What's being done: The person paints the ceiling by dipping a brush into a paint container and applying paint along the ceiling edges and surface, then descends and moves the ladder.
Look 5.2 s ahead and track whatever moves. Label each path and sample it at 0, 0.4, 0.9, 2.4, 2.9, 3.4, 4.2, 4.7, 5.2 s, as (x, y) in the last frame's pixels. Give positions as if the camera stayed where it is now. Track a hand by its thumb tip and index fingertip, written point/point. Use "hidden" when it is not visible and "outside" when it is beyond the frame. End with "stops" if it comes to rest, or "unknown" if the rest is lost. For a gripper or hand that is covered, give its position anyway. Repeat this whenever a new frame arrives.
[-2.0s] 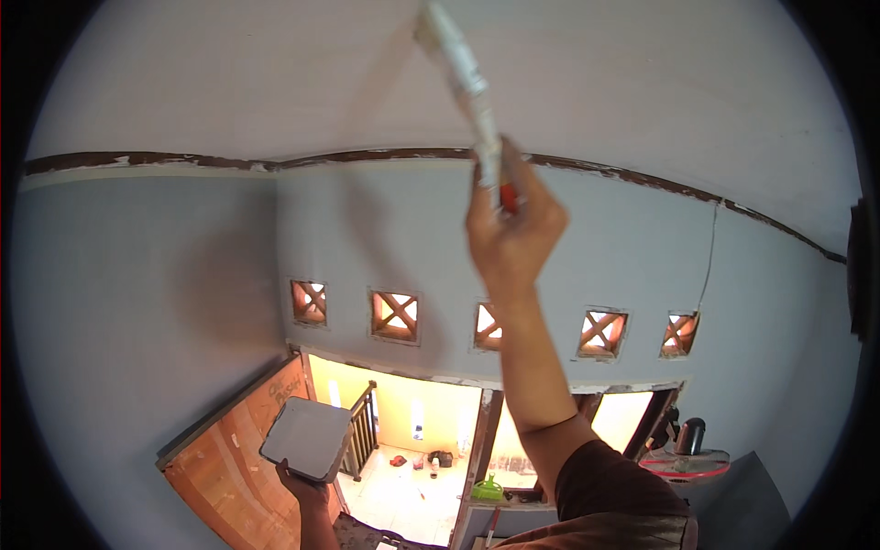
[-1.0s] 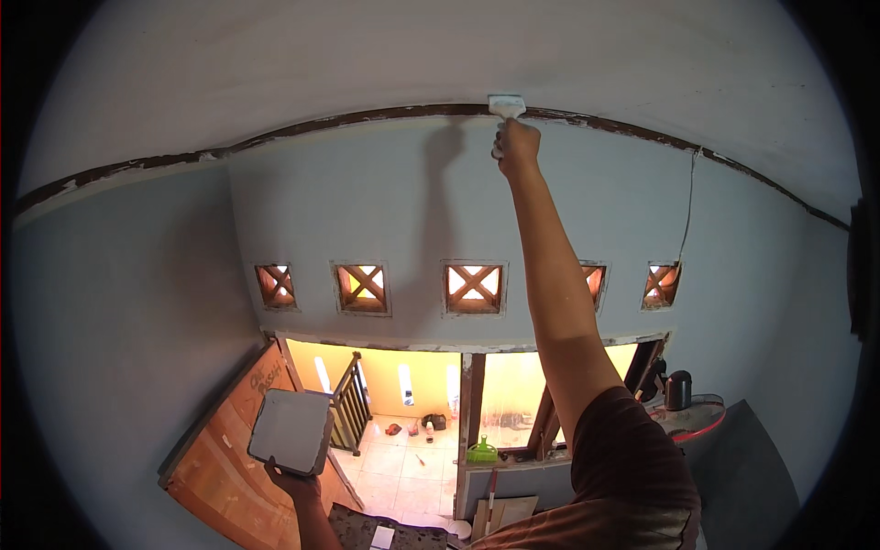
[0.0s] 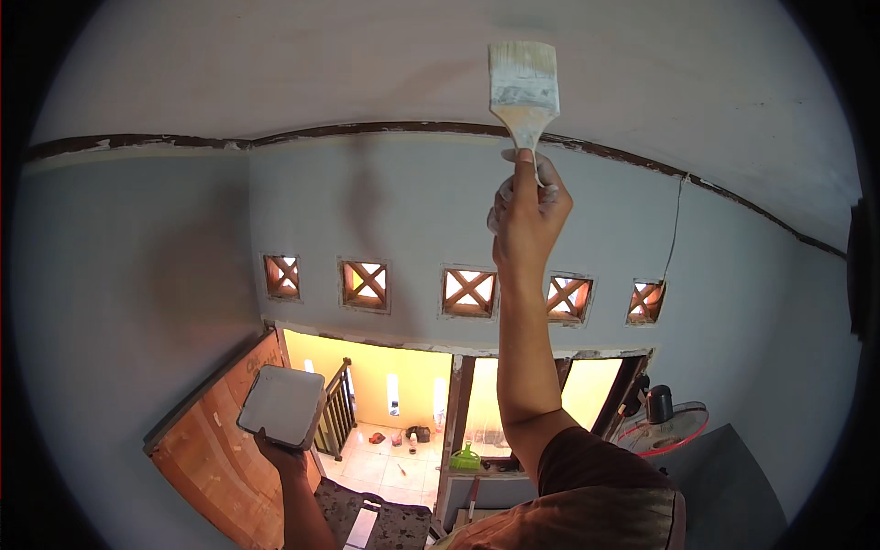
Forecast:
paintbrush with orange handle tip: (525, 113) (520, 88) (501, 109) (491, 424) (421, 394) (342, 397) (336, 408) (327, 408) (336, 410)
square paint container: (282, 406) (284, 407) (281, 409) (289, 418) (299, 414) (308, 421) (329, 422) stops
left hand: (257, 429)/(266, 410) (261, 430)/(270, 413) (258, 431)/(267, 415) (259, 438)/(269, 428) (268, 434)/(281, 425) (285, 427)/(296, 424) (303, 423)/(315, 420) stops
right hand: (527, 150)/(505, 160) (517, 111)/(502, 128) (498, 127)/(487, 143) (496, 439)/(490, 450) (437, 413)/(436, 418) (366, 393)/(368, 392) (329, 401)/(340, 400) (331, 414)/(338, 409) (337, 409)/(342, 404)

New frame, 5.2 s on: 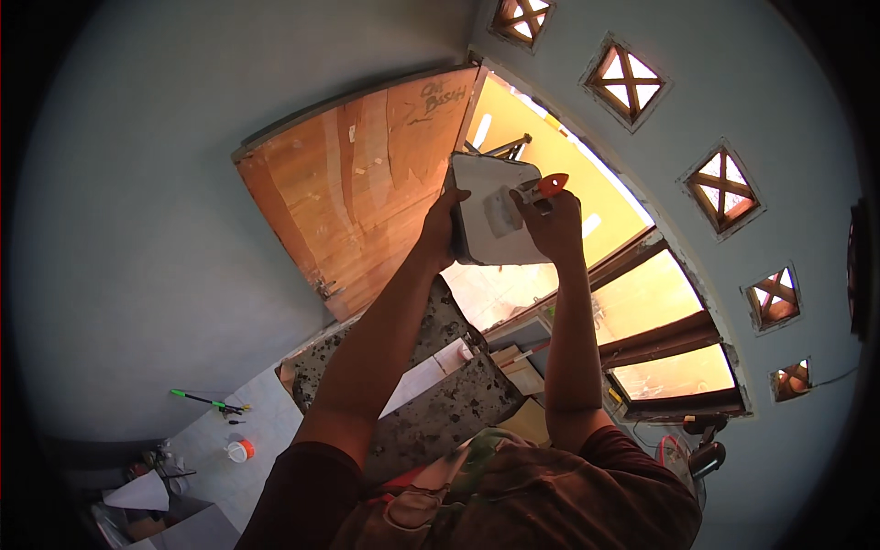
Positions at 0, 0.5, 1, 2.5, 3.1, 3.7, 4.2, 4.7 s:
paintbrush with orange handle tip: (516, 202) (543, 254) (578, 226) (564, 247) (702, 167) hidden hidden hidden
square paint container: (495, 209) (495, 207) (486, 201) (463, 175) stops
left hand: (463, 191)/(483, 197) (454, 186)/(479, 191) (453, 184)/(466, 182) (416, 179)/(440, 169) (411, 177)/(434, 167) unknown
right hand: (519, 202)/(528, 198) (550, 267)/(547, 243) (594, 232)/(603, 227) (596, 294)/(581, 278) (698, 235)/(697, 223) unknown

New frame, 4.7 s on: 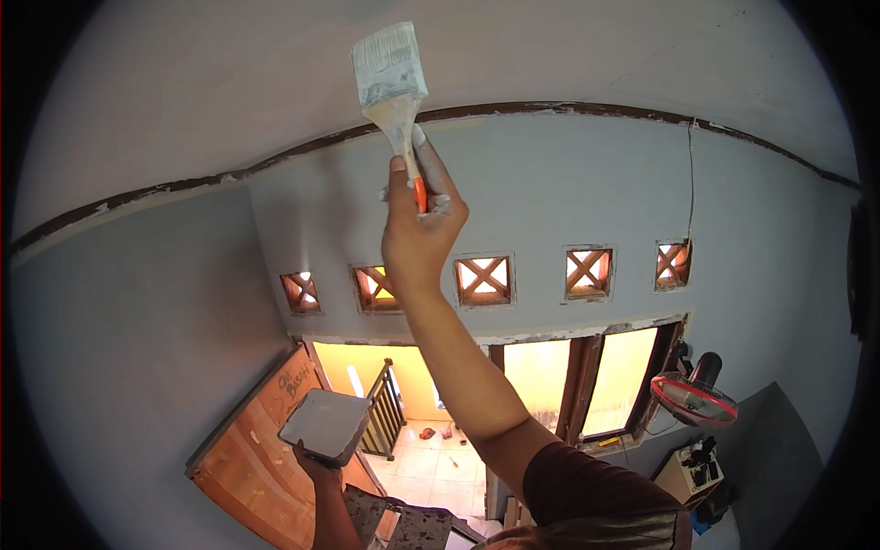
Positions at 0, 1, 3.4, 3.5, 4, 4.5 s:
paintbrush with orange handle tip: (395, 110) (454, 132) (436, 110) (407, 103) (302, 106) (417, 124)
square paint container: (326, 425) (316, 427) (310, 431) stops
left hand: (296, 441)/(307, 426) (289, 447)/(300, 432) (286, 451)/(296, 436) stops
right hand: (394, 159)/(410, 131) (448, 152)/(455, 144) (434, 128)/(438, 122) (402, 129)/(407, 119) (316, 158)/(324, 135) (414, 150)/(417, 144)

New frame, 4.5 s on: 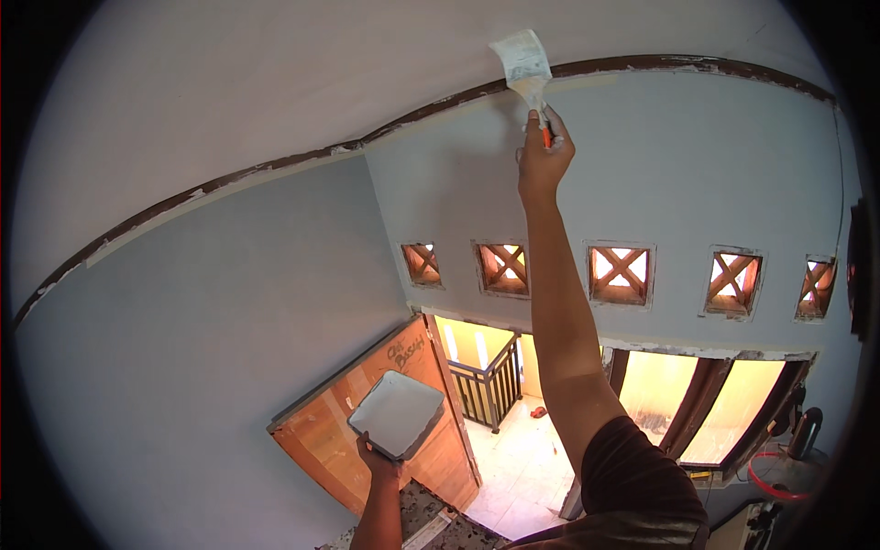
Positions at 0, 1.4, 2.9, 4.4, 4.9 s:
paintbrush with orange handle tip: (529, 82) (382, 88) (387, 69) (599, 403) (628, 447)
right hand: (530, 115)/(534, 107) (396, 122)/(411, 117) (390, 112)/(402, 117) (606, 428)/(603, 436) (628, 470)/(620, 475)

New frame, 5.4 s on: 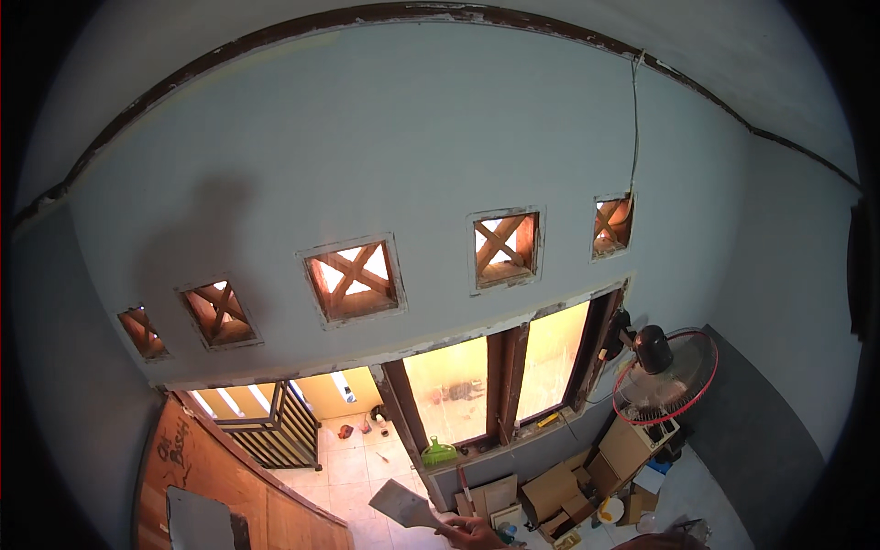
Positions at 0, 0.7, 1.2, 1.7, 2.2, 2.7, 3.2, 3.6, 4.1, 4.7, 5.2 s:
paintbrush with orange handle tip: (419, 516) (525, 38) (551, 16) (674, 5) outside (592, 16) hidden outside hidden outside (828, 256)
left hand: outside/(189, 544) outside/(188, 538) outside/(188, 541) outside/(192, 538) outside/(195, 531) outside/(193, 528) (192, 548)/(196, 523) outside/(196, 530) outside/(196, 534) stops
right hand: (445, 526)/(441, 532) (536, 56)/(522, 60) (563, 28)/(547, 31) (690, 44)/(669, 45) (630, 12)/(648, 10) (611, 49)/(616, 52) (772, 31)/(762, 41) (678, 21)/(686, 21) (734, 26)/(738, 38) (690, 18)/(691, 25) (789, 285)/(779, 283)

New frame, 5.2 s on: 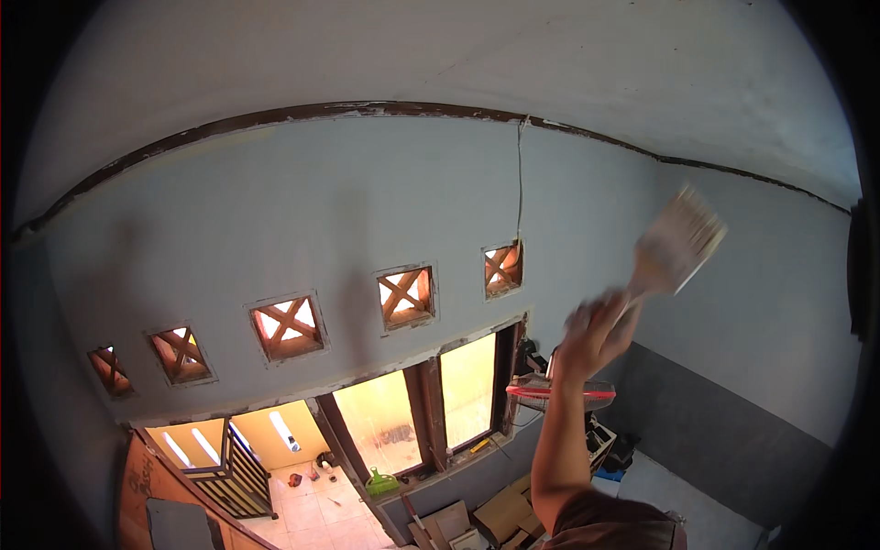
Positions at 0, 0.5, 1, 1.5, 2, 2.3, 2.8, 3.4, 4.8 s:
paintbrush with orange handle tip: (660, 267) (487, 528) (486, 530) (482, 514) (332, 482) (221, 512) (206, 526) (214, 534) (238, 508)
square paint container: (183, 528) (184, 522) (182, 515) (187, 546) (205, 533) (210, 538) (219, 534) (214, 537) (212, 542)
left hand: outside outside outside outside outside/(194, 548) outside/(199, 547) (197, 549)/(211, 536) outside/(209, 538) outside/(203, 543)
right hand: (614, 297)/(607, 297) (484, 521)/(486, 530) (486, 532)/(487, 543) (487, 520)/(489, 533) (364, 504)/(360, 500) (243, 507)/(246, 503) (193, 509)/(201, 505) (202, 524)/(209, 521) (228, 492)/(239, 499)

